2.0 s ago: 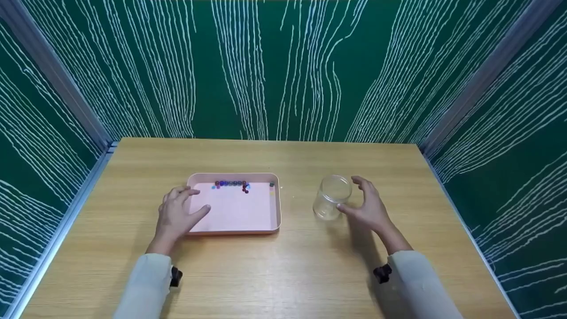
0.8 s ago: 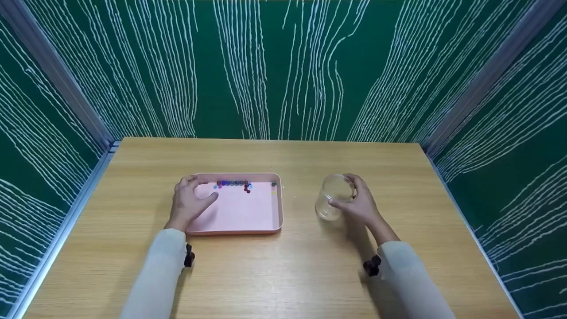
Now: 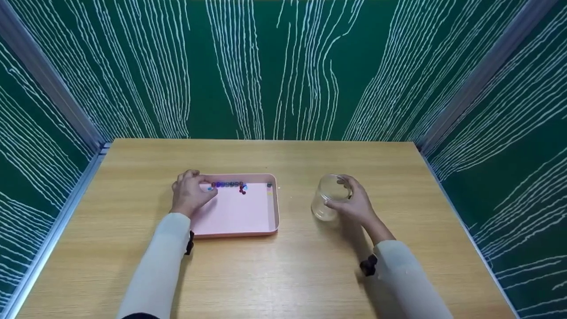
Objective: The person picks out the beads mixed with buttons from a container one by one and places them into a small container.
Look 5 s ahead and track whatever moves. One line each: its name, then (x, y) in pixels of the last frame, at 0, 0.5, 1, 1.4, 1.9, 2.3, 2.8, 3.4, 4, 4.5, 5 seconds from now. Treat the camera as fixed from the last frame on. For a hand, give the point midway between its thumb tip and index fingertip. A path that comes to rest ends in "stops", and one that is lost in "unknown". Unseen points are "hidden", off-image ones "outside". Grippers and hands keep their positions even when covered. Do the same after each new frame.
left hand: (225, 185) (226, 184) (225, 186) (226, 186) (224, 184) (225, 182) (223, 182) (224, 183) (228, 186) (230, 189) (236, 190)

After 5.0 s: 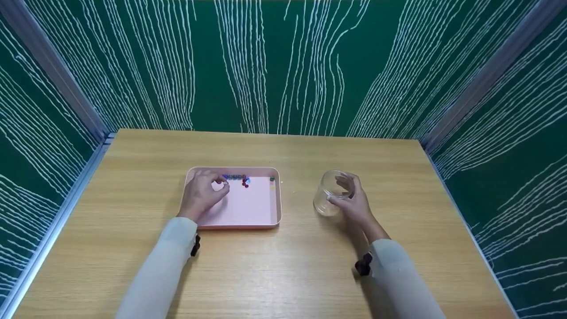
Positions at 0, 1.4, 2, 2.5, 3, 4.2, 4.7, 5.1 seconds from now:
red bead: (226, 182) (265, 190) (281, 190) (292, 187) (300, 184) (315, 182) (323, 181) (327, 182)
left hand: (239, 183) (276, 190) (292, 190) (303, 187) (311, 184) (326, 180) (335, 180) (338, 181)

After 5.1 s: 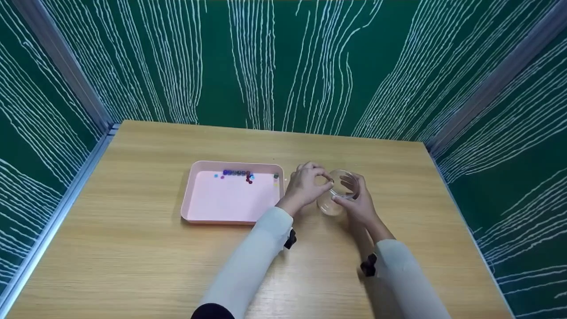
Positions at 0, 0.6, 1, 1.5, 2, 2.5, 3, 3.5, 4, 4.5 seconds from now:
left hand: (343, 181) (344, 180) (344, 181) (345, 181) (344, 181) (339, 175) (329, 175) (311, 176) (295, 176) (291, 176)

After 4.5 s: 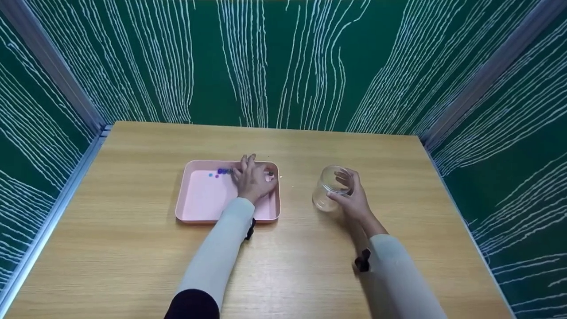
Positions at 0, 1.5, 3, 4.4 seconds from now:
green bead: (271, 174) (273, 177) (267, 173) (293, 181)
left hand: (286, 173) (285, 178) (278, 170) (306, 179)

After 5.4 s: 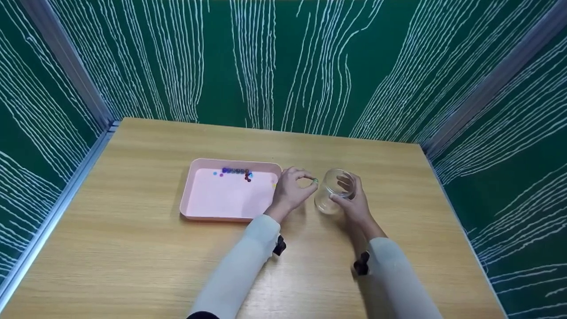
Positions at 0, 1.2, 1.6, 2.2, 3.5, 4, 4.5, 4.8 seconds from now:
green bead: (316, 182) (333, 182) (331, 184) hidden (321, 208) stops
left hand: (328, 179) (343, 181) (342, 182) (342, 181) (337, 176) (331, 174) (324, 170) (322, 170)

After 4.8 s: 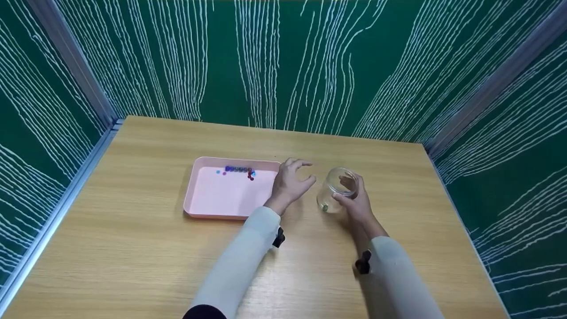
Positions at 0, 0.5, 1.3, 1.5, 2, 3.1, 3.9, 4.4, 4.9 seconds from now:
left hand: (325, 169) (319, 168) (309, 167) (307, 167) (298, 166) (279, 161) (266, 165) (260, 168) (261, 169)

